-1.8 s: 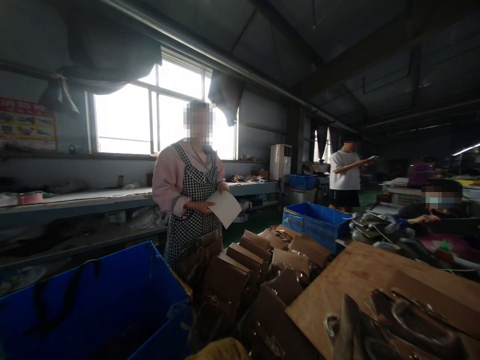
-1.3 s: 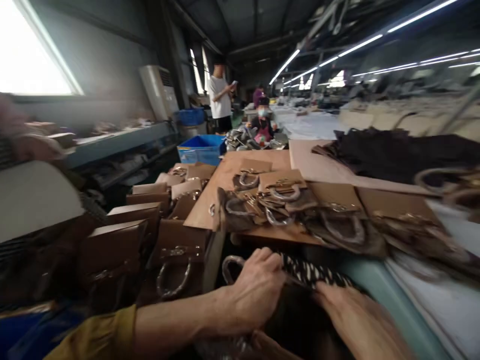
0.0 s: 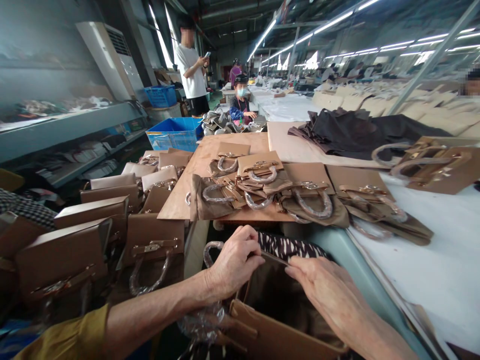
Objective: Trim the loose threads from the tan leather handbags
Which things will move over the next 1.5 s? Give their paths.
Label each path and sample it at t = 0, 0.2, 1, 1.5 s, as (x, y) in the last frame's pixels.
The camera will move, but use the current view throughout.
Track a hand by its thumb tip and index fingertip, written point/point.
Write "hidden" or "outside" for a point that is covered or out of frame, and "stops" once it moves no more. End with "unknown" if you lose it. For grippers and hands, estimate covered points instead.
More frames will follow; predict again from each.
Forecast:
right hand: (291, 267)/(297, 286) (289, 267)/(300, 288) (282, 260)/(295, 278) (274, 259)/(276, 275)

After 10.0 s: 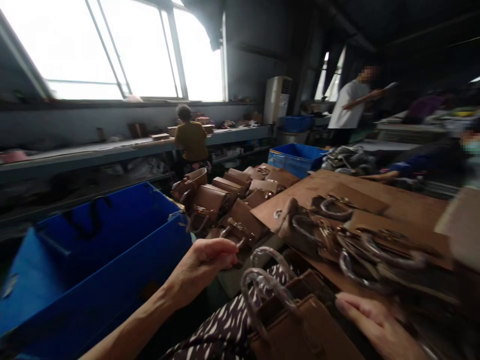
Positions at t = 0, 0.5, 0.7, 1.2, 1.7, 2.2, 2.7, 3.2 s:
tan leather handbag with plastic-wrapped handles: (307, 325) (293, 351) (280, 340) (282, 347) outside outside outside outside
left hand: (237, 260)/(242, 258) (290, 297)/(305, 296) (279, 294)/(294, 289) (294, 296)/(293, 308) (299, 315)/(301, 325) (293, 317)/(297, 327) (280, 315)/(291, 316) (291, 315)/(290, 324)
right hand: (327, 297)/(337, 320) (317, 317)/(338, 351) (307, 309)/(319, 340) (309, 312)/(319, 345) (314, 326)/outside (301, 319)/(310, 351) (305, 323)/(322, 354) (303, 319)/(322, 350)

